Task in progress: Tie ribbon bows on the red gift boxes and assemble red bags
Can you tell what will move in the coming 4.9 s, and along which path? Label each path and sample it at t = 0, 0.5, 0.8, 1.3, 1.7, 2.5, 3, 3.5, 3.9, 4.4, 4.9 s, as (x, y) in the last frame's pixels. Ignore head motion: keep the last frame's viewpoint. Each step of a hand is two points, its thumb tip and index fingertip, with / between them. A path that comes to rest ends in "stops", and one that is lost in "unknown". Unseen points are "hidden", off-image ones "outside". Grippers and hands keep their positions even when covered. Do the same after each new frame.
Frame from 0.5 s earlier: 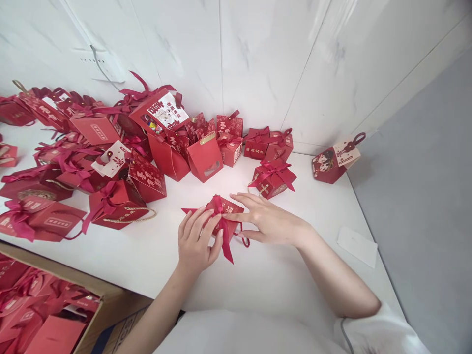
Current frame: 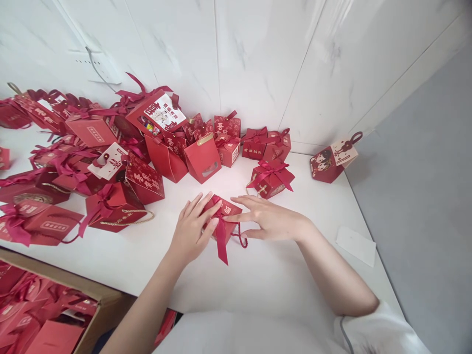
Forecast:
red gift box with pale lettering, bow and red handles: (223, 218) (221, 220) (222, 222) (220, 214) (219, 215) (228, 222) (225, 216) (234, 229) (249, 254) (236, 236) (238, 240)
left hand: (214, 219)/(221, 202) (206, 206)/(207, 191) (214, 243)/(201, 194) (217, 228)/(200, 198) (218, 230)/(197, 199) (224, 239)/(208, 202) (223, 238)/(206, 200) (225, 247)/(219, 207) (233, 262)/(236, 217) (226, 252)/(223, 209) (227, 255)/(225, 211)
right hand: (245, 235)/(225, 220) (256, 226)/(241, 213) (254, 239)/(244, 187) (229, 223)/(234, 174) (236, 199)/(234, 178) (235, 201)/(242, 200) (227, 214)/(232, 180) (244, 195)/(234, 197) (239, 233)/(247, 233) (252, 233)/(237, 240) (252, 207)/(228, 194)

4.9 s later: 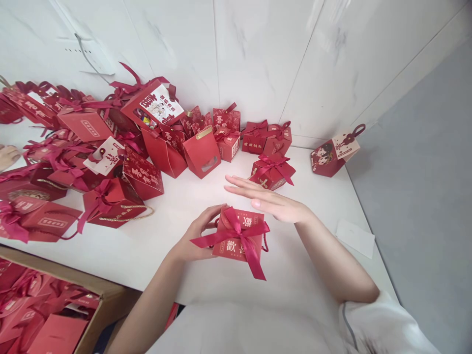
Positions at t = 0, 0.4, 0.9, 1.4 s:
red gift box with pale lettering, bow and red handles: (238, 234) (211, 176) (208, 181) (220, 191)
left hand: (227, 249)/(225, 206) (207, 199)/(191, 163) (206, 200)/(188, 167) (210, 189)/(208, 182)
right hand: (253, 200)/(228, 189) (245, 190)/(230, 175) (243, 188)/(228, 179) (235, 197)/(232, 174)

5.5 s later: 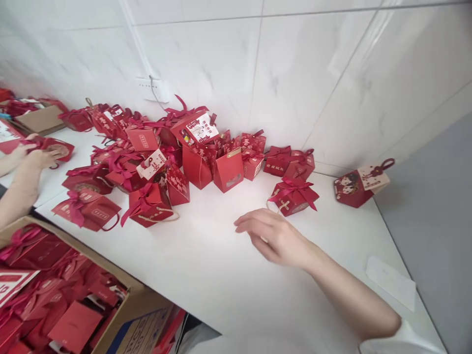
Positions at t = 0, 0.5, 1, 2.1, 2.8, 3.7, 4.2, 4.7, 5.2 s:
red gift box with gold emblem, bow and gold rope handle: (293, 197) (293, 197) (293, 197) (254, 209) stops

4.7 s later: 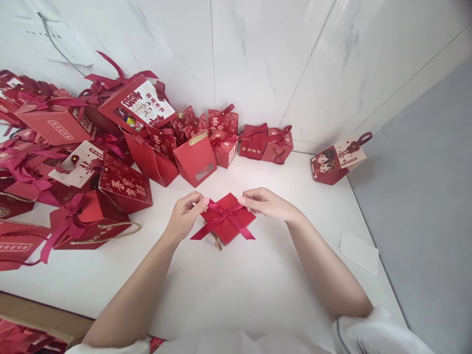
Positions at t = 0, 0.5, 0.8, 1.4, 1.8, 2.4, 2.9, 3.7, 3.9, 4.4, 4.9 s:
red gift box with gold emblem, bow and gold rope handle: (227, 219) (228, 217) (228, 214) (224, 215) (225, 217) (225, 217) (225, 220) (232, 219) (232, 214) stops
left hand: (210, 198)/(204, 213) (209, 197)/(201, 211) (204, 195)/(202, 208) (226, 209)/(214, 197) (229, 211)/(221, 202) (228, 211)/(218, 197) (202, 203)/(203, 202) (217, 212)/(216, 204) (216, 211)/(218, 198) (214, 208)/(206, 220) (215, 232)/(212, 240)
right hand: (239, 203)/(253, 210) (240, 200)/(256, 207) (240, 195)/(254, 208) (236, 199)/(247, 212) (235, 197)/(245, 208) (234, 196)/(239, 203) (235, 203)/(230, 199) (248, 245)/(226, 193) (242, 233)/(228, 186) (233, 230)/(227, 183) (237, 229)/(230, 183)

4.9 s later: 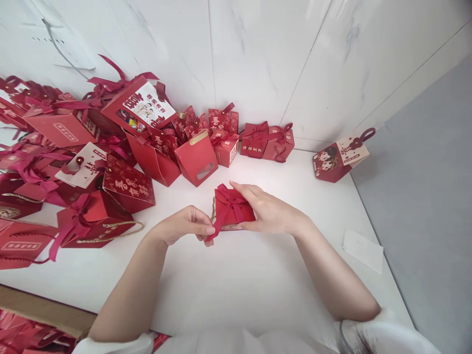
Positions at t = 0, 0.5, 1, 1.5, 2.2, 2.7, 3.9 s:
red gift box with gold emblem, bow and gold rope handle: (233, 208) (232, 215) (226, 212) (207, 191) (212, 195) (227, 186) hidden
left hand: (216, 230)/(213, 238) (205, 227)/(204, 232) (229, 208)/(217, 189) (205, 191)/(191, 177) (182, 181)/(208, 179) (193, 185)/(228, 195) unknown
right hand: (238, 227)/(230, 181) (245, 233)/(225, 190) (238, 225)/(217, 193) (240, 184)/(237, 185) (238, 217)/(237, 177) (243, 176)/(231, 179) (262, 210)/(249, 181)

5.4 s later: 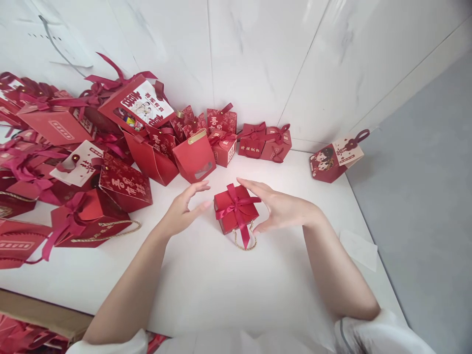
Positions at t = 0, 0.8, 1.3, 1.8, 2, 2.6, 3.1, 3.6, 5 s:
red gift box with gold emblem, bow and gold rope handle: (235, 208) (227, 209) (226, 208) (224, 208) (224, 209) (218, 207) (219, 209) stops
left hand: (211, 208)/(210, 181) (214, 231)/(219, 190) (211, 203)/(206, 212) (207, 194)/(203, 207) (207, 194)/(206, 207) (213, 196)/(213, 199) (217, 201)/(208, 204) (217, 206)/(211, 202) (205, 233)/(215, 201)
right hand: (254, 234)/(239, 178) (235, 227)/(227, 179) (236, 228)/(227, 179) (234, 230)/(227, 179) (233, 230)/(226, 178) (228, 227)/(227, 177) (234, 212)/(243, 220) (235, 219)/(241, 221) (240, 225)/(232, 186)

